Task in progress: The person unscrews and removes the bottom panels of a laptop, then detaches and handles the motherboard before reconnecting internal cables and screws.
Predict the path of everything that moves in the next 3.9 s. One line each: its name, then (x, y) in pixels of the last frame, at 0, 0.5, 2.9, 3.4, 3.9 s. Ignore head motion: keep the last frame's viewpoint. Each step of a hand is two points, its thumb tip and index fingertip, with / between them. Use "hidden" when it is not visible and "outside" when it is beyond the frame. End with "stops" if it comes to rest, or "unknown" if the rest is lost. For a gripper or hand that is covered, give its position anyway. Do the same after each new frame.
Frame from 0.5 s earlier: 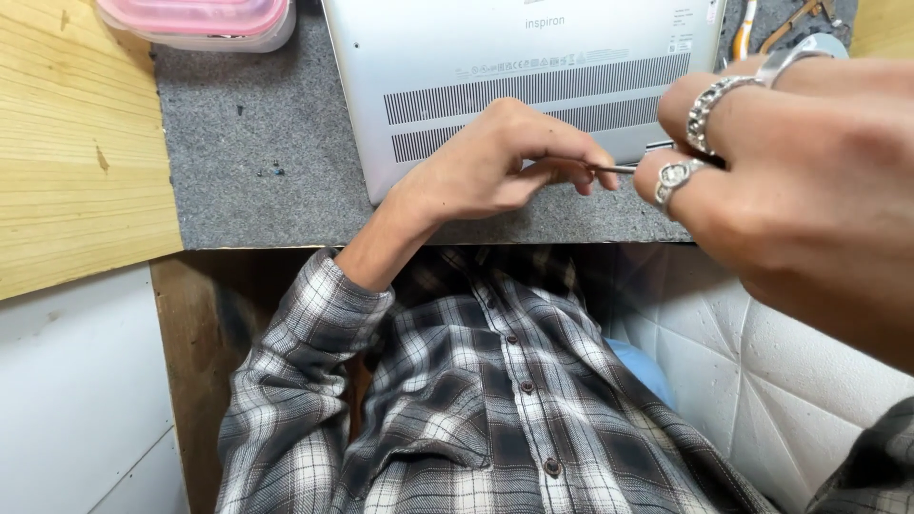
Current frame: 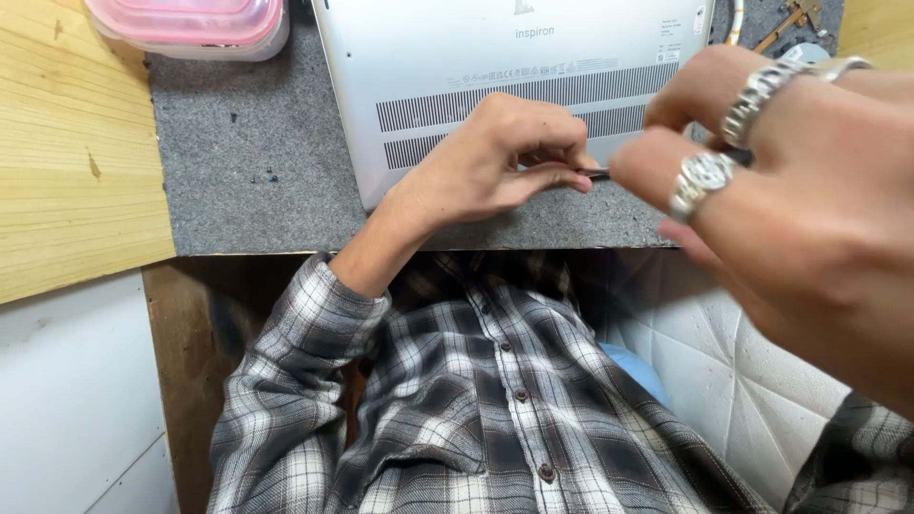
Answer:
long black-handled screwdriver: (603, 174) (615, 178) (785, 182) (807, 163) (823, 149)
left hand: (600, 193)/(567, 180) (586, 197)/(600, 182) (595, 171)/(644, 115) (647, 176)/(755, 183) (640, 190)/(706, 178)
right hand: (660, 178)/(724, 183) (639, 170)/(723, 197) (860, 156)/outside unknown

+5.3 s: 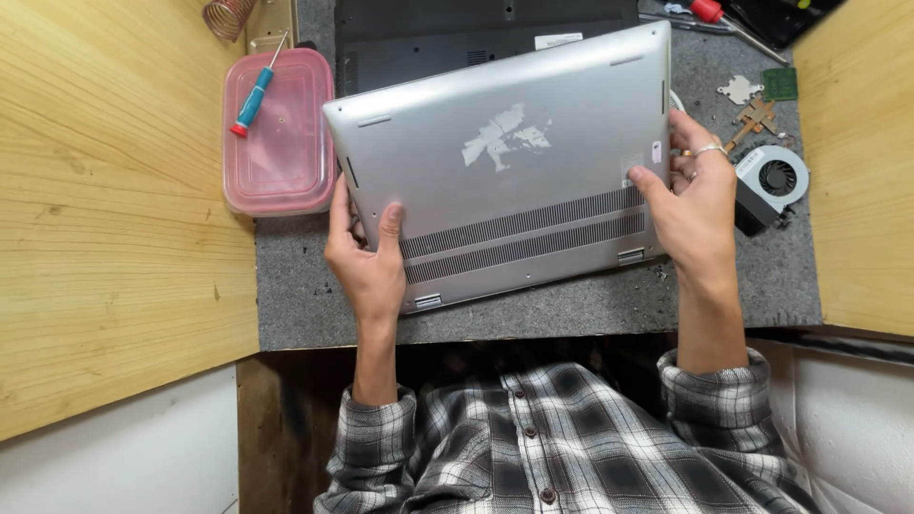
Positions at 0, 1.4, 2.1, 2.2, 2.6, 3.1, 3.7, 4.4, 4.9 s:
silver Inspiron laptop: (507, 168) (527, 202) (494, 223) (495, 223) (515, 190) (601, 102) (729, 11) (740, 15) (747, 30)
black laptop bottom panel: (464, 36) (464, 36) (464, 36) (464, 36) (464, 36) (464, 36) (450, 16) (462, 21) (467, 27)
left hand: (395, 203)/(342, 171) (337, 201)/(310, 159) (346, 203)/(311, 164) (342, 201)/(313, 166) (312, 156)/(316, 130) (344, 152)/(390, 125) (396, 121)/(407, 115) (408, 108)/(408, 122) (415, 100)/(389, 136)
right hand: (631, 173)/(670, 115) (663, 215)/(720, 162) (664, 206)/(710, 150) (667, 205)/(705, 162) (678, 173)/(684, 162) (758, 131)/(727, 131) (824, 106)/(771, 77) (812, 112)/(753, 76) (806, 118)/(748, 82)

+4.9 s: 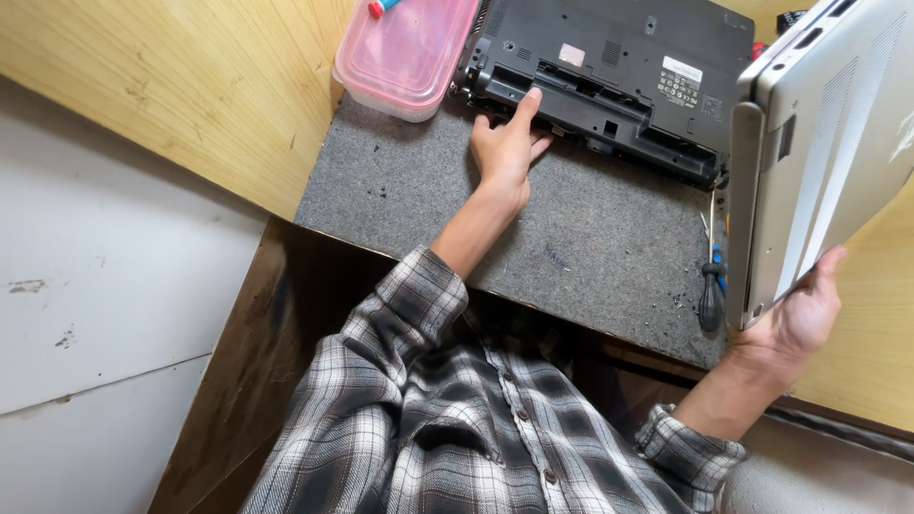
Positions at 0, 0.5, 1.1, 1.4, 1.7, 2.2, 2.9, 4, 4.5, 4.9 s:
silver Inspiron laptop: (843, 157) (849, 152) (826, 126) (811, 101) (740, 69) (659, 58) (620, 56) (668, 71) stops
black Acer laptop: (614, 69) (611, 77) (607, 149) (605, 194) (591, 227) (581, 251) (588, 230) (601, 233) (614, 234) (609, 246)
black laptop bottom panel: (614, 54) (611, 67) (609, 140) (606, 186) (592, 221) (582, 242) (589, 223) (603, 227) (616, 228) (611, 239)
left hand: (536, 95)/(479, 118) (540, 128)/(505, 132) (532, 215)/(495, 215) (517, 260)/(503, 251) (500, 295)/(487, 285) (483, 318)/(471, 309) (490, 306)/(492, 310) (453, 263)/(432, 231) (465, 279)/(437, 243) (468, 274)/(445, 234)
right hand: (845, 249)/(807, 202) (841, 240)/(797, 242) (894, 234)/(845, 188) (905, 193)/(873, 164) (853, 137)/(828, 132) (774, 92)/(755, 105) (709, 96)/(721, 107) (711, 226)/(743, 230) (721, 240)/(761, 232) (711, 245)/(746, 235)

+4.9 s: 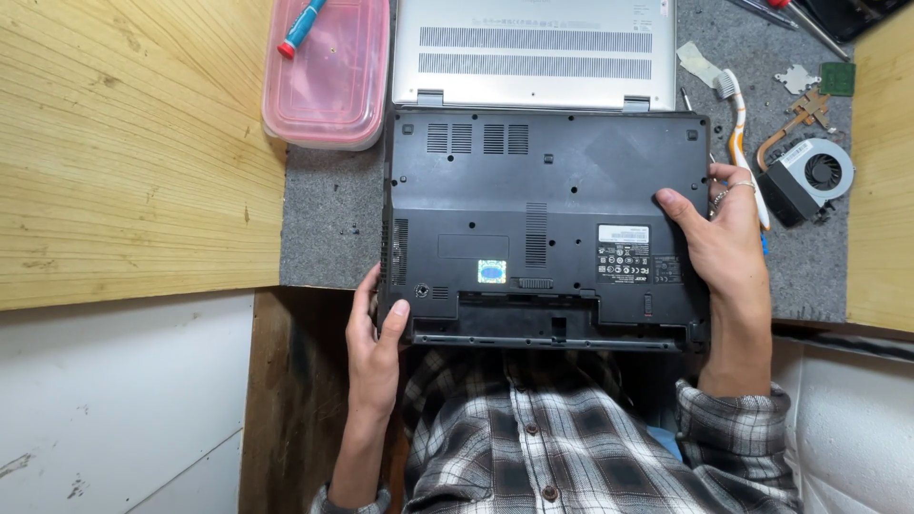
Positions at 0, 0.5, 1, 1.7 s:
black Acer laptop: (547, 228) (558, 223) (562, 159) (559, 180)
black laptop bottom panel: (547, 221) (558, 216) (562, 153) (559, 175)
left hand: (403, 302)/(381, 261) (407, 298)/(382, 256) (418, 230)/(385, 190) (433, 257)/(396, 224)
right hand: (665, 193)/(706, 169) (688, 187)/(732, 165) (695, 129)/(738, 111) (683, 144)/(724, 116)

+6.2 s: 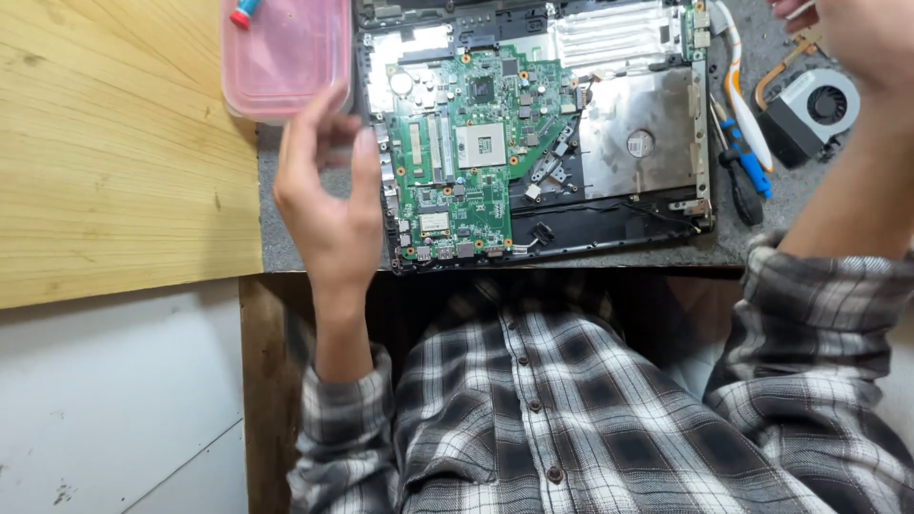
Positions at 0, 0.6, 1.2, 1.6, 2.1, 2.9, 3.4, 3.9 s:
green motherboard: (468, 146) (466, 184) (458, 174) (360, 181) (261, 196) (303, 173) (477, 166) (512, 155)
short cable with metal bracket: (553, 160) (553, 160) (536, 208) (519, 209) (456, 214) (433, 208) (340, 254) (340, 254)
left hand: (361, 127)/(342, 81) (434, 260)/(381, 215) (387, 234)/(379, 200) (273, 262)/(267, 220) (161, 306)/(149, 238) (202, 272)/(193, 208) (411, 235)/(401, 199) (469, 263)/(439, 226)
right hand: outside/(767, 17) (655, 214)/(651, 215) (569, 194)/(553, 181) (547, 192)/(538, 188) (495, 197)/(482, 188) (407, 237)/(390, 233) (553, 234)/(562, 171) (555, 226)/(600, 139)

